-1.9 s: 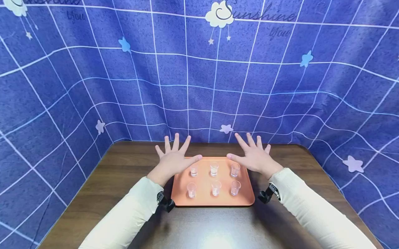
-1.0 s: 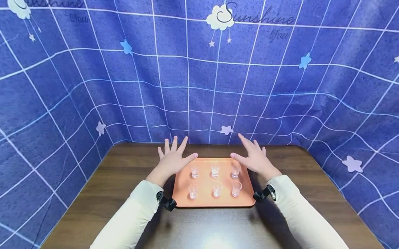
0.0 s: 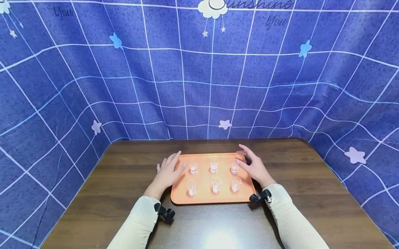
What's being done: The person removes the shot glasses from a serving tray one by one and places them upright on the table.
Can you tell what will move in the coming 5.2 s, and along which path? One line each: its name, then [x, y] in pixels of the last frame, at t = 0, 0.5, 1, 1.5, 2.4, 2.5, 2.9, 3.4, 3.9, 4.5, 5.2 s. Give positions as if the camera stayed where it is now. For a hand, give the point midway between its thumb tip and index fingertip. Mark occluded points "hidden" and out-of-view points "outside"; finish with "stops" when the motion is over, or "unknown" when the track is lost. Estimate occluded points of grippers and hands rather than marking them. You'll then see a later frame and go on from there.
clear shot glass: [234, 167] [234, 167] [234, 167] [235, 167] [235, 166] [235, 166] [237, 164] [240, 162] [246, 159] [251, 158] [256, 158]
right hand: [233, 153] [231, 158] [231, 163] [231, 163] [229, 165] [230, 165] [232, 163] [236, 161] [242, 159] [247, 157] [253, 157]

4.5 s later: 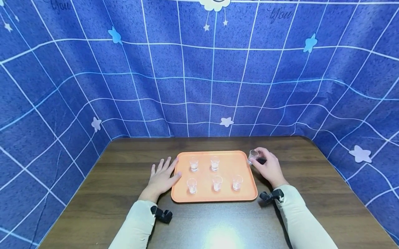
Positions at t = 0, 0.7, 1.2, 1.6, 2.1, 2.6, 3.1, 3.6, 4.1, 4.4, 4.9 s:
clear shot glass: [252, 156] [258, 157] [263, 156] [271, 157] [279, 156] stops
right hand: [249, 155] [255, 155] [260, 155] [267, 155] [275, 155] [279, 155] [279, 152] [268, 153] [251, 160] [242, 168] [234, 176]

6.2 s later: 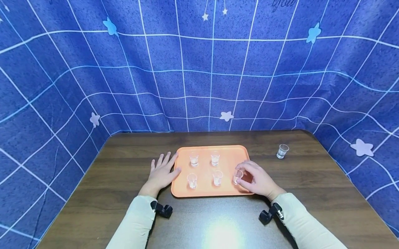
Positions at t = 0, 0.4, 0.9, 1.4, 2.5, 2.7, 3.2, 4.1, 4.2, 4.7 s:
clear shot glass: [238, 176] [238, 176] [240, 172] [247, 167] [258, 161] [259, 160] [259, 158] [258, 152] stops
right hand: [231, 177] [231, 176] [234, 172] [241, 167] [254, 159] [255, 158] [255, 157] [254, 150] stops

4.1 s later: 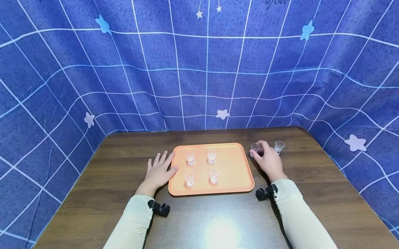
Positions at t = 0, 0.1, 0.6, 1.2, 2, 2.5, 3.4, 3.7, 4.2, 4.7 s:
clear shot glass: [211, 157] [211, 157] [211, 157] [211, 157] [211, 157] [211, 157] [212, 156] [215, 156] [230, 154] [242, 156]
right hand: [250, 148] [250, 147] [250, 146] [245, 141] [219, 146] [209, 151] [207, 154] [210, 155] [224, 152] [236, 155]

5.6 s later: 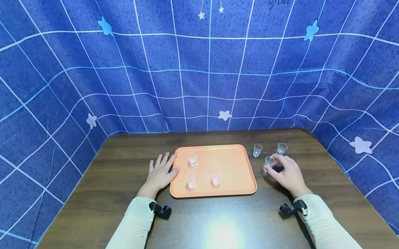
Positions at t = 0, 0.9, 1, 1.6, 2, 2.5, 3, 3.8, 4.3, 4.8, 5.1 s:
clear shot glass: [269, 164] [286, 168] [288, 169] [290, 167] stops
right hand: [264, 162] [281, 167] [283, 167] [285, 166] [284, 165] [284, 164] [285, 158] [257, 154] [233, 163] [220, 169] [215, 173]

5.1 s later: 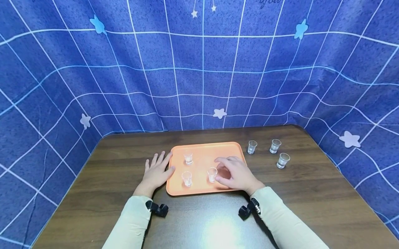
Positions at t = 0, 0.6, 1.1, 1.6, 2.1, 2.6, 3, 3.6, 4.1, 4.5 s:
clear shot glass: [212, 174] [212, 173] [213, 173] [219, 170] [231, 164] [237, 162] [242, 159] [248, 156] [253, 157] [255, 159]
right hand: [211, 170] [207, 173] [206, 174] [213, 170] [224, 162] [231, 159] [237, 156] [243, 154] [248, 154] [250, 156]

